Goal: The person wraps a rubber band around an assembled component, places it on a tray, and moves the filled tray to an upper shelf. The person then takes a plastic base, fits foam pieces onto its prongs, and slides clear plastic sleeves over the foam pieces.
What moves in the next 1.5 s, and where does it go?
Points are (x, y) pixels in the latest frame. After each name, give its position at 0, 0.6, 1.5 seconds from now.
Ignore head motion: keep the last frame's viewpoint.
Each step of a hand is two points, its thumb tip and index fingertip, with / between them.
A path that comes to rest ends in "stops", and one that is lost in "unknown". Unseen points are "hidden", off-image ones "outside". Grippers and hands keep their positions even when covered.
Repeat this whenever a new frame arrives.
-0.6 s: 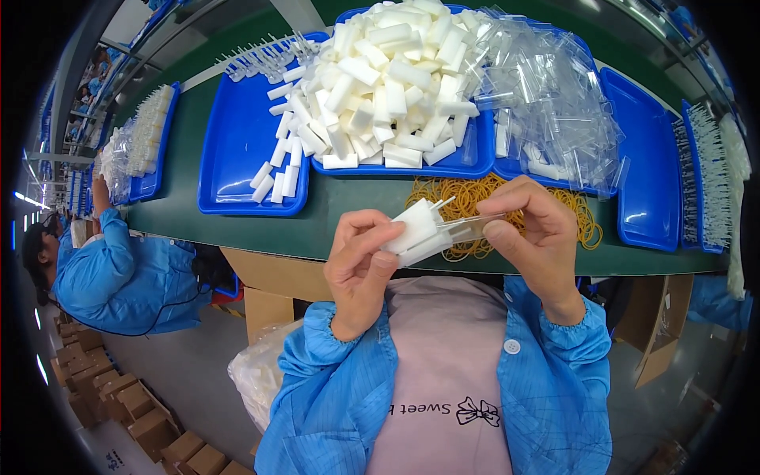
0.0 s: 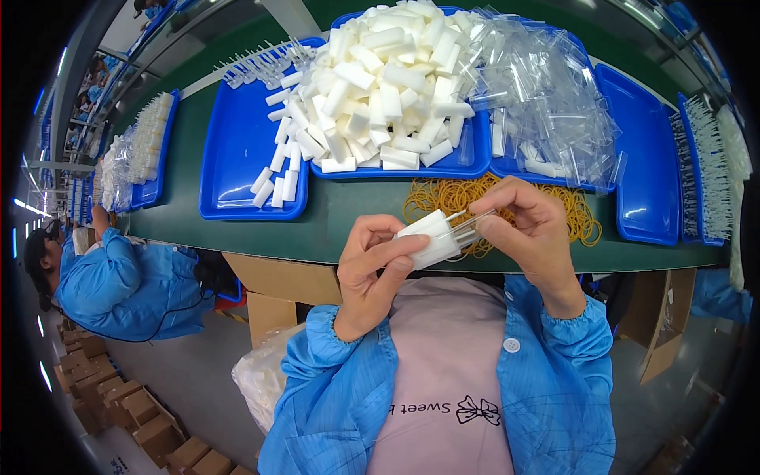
clear plastic sleeve: (471, 229) (471, 225) (447, 234)
left hand: (413, 260)/(423, 239) (430, 258)/(424, 229) (422, 238)/(426, 225)
right hand: (478, 224)/(475, 212) (484, 217)/(482, 208) (472, 242)/(475, 225)

